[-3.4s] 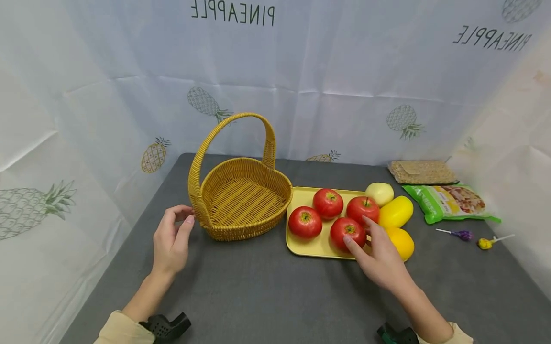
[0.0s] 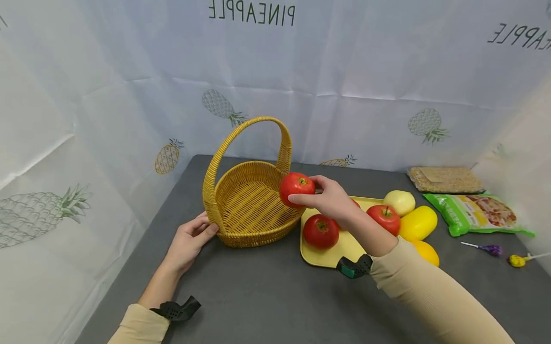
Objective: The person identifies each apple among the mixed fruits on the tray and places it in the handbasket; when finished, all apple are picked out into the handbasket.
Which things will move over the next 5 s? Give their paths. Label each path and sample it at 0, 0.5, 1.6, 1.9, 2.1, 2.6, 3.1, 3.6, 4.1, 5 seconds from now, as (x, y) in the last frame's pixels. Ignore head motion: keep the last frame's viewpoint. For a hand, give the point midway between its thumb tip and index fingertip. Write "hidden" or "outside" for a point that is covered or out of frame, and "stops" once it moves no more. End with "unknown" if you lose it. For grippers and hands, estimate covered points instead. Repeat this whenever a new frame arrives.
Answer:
red apple: (297, 189) (280, 179) (259, 175) (256, 176) (254, 180) stops
right hand: (298, 190) (281, 178) (259, 177) (255, 180) (253, 183) (253, 182) (261, 178) (266, 180) (281, 190) (325, 213)

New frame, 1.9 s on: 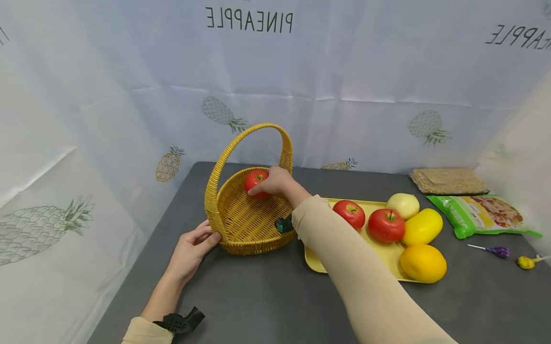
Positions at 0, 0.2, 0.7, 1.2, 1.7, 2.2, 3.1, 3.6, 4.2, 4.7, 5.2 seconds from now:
right hand: (256, 186) (255, 189) (255, 188) (262, 184) (267, 187) (282, 196) (328, 219) (335, 233) (328, 241) (324, 241) (323, 246)

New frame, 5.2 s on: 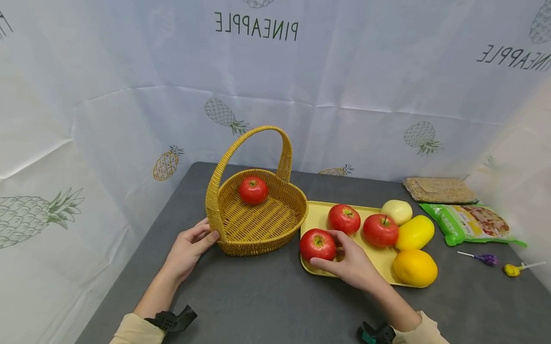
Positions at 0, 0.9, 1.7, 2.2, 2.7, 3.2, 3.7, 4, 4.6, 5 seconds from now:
red apple: (318, 247) (326, 241) (318, 231) (308, 223) (294, 218) (282, 215) (272, 209) (269, 208) (268, 207) (259, 204)
right hand: (320, 248) (327, 241) (320, 231) (309, 225) (296, 218) (282, 216) (273, 210) (270, 207) (267, 208) (258, 204)

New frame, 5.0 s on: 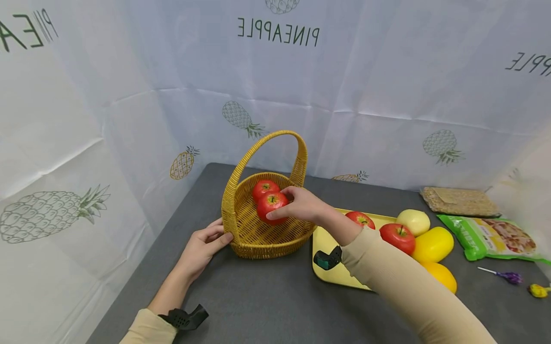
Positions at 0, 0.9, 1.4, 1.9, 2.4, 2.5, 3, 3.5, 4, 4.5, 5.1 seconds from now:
red apple: (273, 207) (255, 207) (249, 214) stops
right hand: (273, 207) (255, 204) (248, 214) (247, 216) (263, 211) (267, 214) (293, 222) (331, 234) (371, 232) (398, 225) (390, 231)

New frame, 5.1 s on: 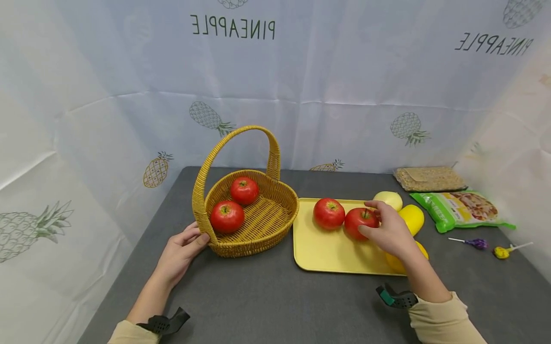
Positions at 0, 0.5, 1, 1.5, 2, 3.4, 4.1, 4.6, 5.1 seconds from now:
red apple: (361, 224) (348, 228) (336, 236) (326, 240) (315, 242) (303, 217) (283, 210) (268, 211) (259, 217)
red apple: (328, 213) (319, 210) (305, 208) stops
right hand: (362, 216) (352, 220) (341, 232) (330, 240) (318, 246) (302, 218) (280, 209) (266, 210) (257, 216)

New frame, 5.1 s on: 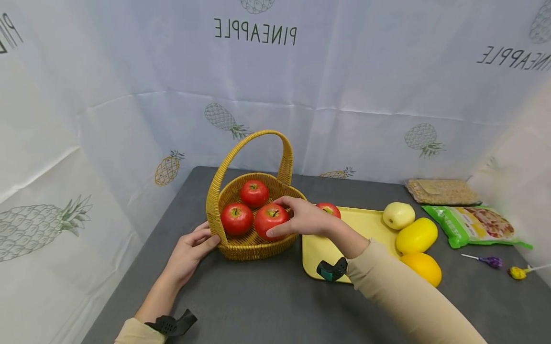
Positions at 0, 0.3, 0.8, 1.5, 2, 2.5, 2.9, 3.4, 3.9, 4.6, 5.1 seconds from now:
red apple: (271, 222) (269, 224) (264, 229) stops
right hand: (269, 220) (267, 223) (263, 231) (259, 233) (258, 232) (269, 222) (284, 211) (310, 210) (326, 212) (336, 216) (334, 215)

